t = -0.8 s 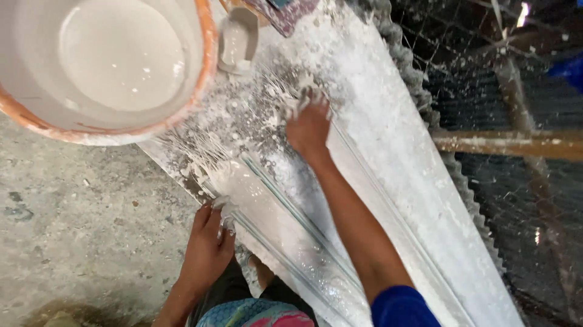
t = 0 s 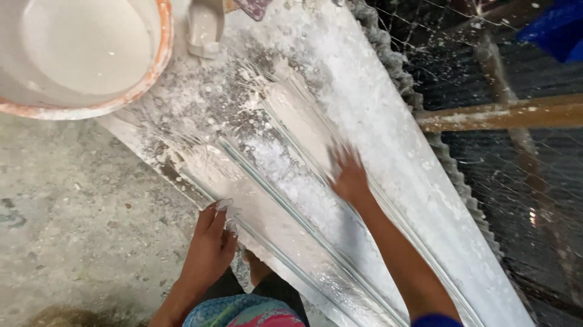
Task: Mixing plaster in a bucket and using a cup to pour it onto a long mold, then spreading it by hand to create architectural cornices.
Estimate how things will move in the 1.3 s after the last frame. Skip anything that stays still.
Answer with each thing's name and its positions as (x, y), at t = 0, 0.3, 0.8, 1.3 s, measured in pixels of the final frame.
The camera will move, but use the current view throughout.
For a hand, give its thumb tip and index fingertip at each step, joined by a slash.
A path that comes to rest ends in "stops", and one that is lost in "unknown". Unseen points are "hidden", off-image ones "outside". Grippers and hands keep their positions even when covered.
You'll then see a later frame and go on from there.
left hand: (233, 231)/(231, 203) (208, 236)/(207, 211) (186, 233)/(183, 210) (197, 215)/(198, 189)
right hand: (325, 171)/(329, 147) (264, 72)/(264, 49) (222, 116)/(214, 126) (295, 180)/(293, 187)

